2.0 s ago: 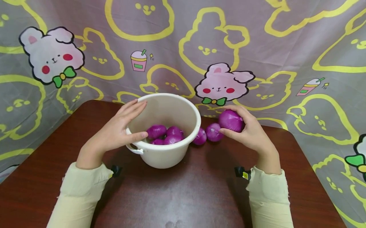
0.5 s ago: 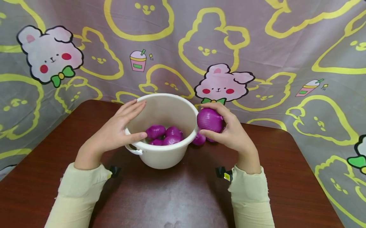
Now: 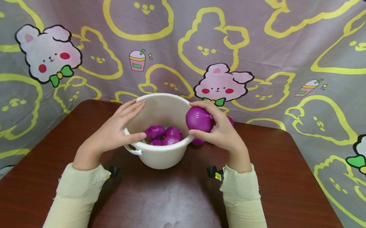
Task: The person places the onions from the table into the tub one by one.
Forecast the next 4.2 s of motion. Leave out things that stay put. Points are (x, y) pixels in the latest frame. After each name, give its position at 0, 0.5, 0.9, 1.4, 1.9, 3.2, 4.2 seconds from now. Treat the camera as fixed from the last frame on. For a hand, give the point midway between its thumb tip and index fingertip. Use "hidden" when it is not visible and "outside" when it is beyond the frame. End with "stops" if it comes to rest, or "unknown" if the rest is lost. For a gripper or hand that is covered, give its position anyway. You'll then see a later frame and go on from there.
purple onion: (199, 120) (190, 120) (185, 121) (181, 122) (174, 134) stops
right hand: (190, 119) (181, 120) (175, 121) (171, 123) (171, 124) (197, 122) (200, 129)

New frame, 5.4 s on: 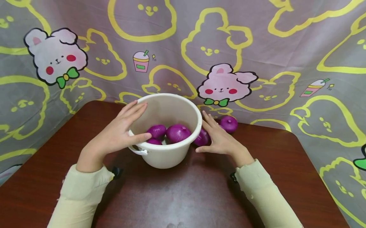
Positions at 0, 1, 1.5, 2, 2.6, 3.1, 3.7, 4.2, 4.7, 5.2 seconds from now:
purple onion: (201, 138) (201, 138) (200, 141) (200, 142) (200, 141) (202, 141) (203, 138) (205, 135) (207, 134) (209, 131)
right hand: (196, 133) (193, 136) (195, 141) (195, 141) (195, 141) (196, 142) (196, 139) (200, 134) (202, 134) (205, 131)

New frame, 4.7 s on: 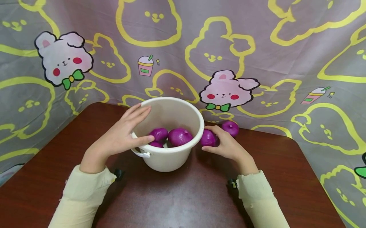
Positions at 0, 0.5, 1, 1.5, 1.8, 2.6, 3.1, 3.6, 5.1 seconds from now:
purple onion: (208, 138) (211, 135) (214, 133) (216, 131) (218, 128) (223, 126) (224, 125) (225, 126) (213, 130)
right hand: (203, 139) (207, 136) (209, 133) (212, 131) (214, 127) (219, 125) (220, 124) (220, 125) (208, 132)

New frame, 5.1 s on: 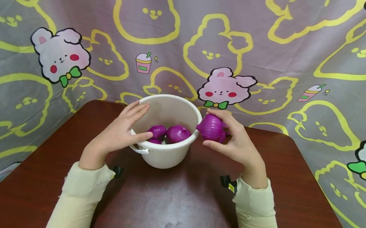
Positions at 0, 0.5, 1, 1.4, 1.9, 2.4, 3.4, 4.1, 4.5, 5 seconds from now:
purple onion: (211, 127) (204, 127) (198, 125) (191, 120) (180, 123) (175, 125) (149, 131) stops
right hand: (205, 128) (199, 128) (193, 126) (186, 122) (174, 124) (168, 127) (169, 128) (183, 126) (193, 127) (204, 126)

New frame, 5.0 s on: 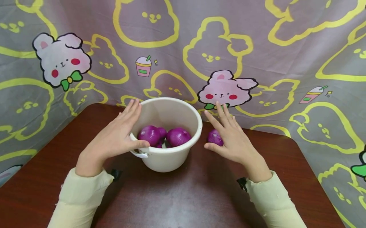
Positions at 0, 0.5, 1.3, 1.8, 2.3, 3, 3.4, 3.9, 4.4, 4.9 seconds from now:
purple onion: (216, 138) (216, 138) (216, 138) (216, 138) (216, 138) (216, 138) (211, 141) stops
right hand: (204, 129) (209, 129) (212, 129) (208, 129) (207, 131) (207, 138) (206, 144) stops

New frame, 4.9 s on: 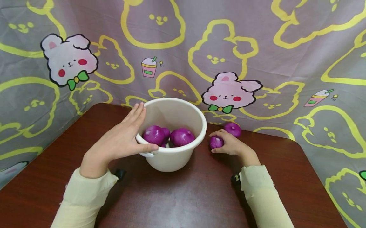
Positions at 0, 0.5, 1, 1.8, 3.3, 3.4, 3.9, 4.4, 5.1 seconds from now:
purple onion: (216, 142) (218, 141) (220, 140) (225, 136) (231, 135) (231, 135) (235, 135) (237, 137) (236, 139)
right hand: (211, 144) (212, 142) (214, 141) (218, 138) (222, 137) (222, 137) (224, 137) (225, 138) (224, 141)

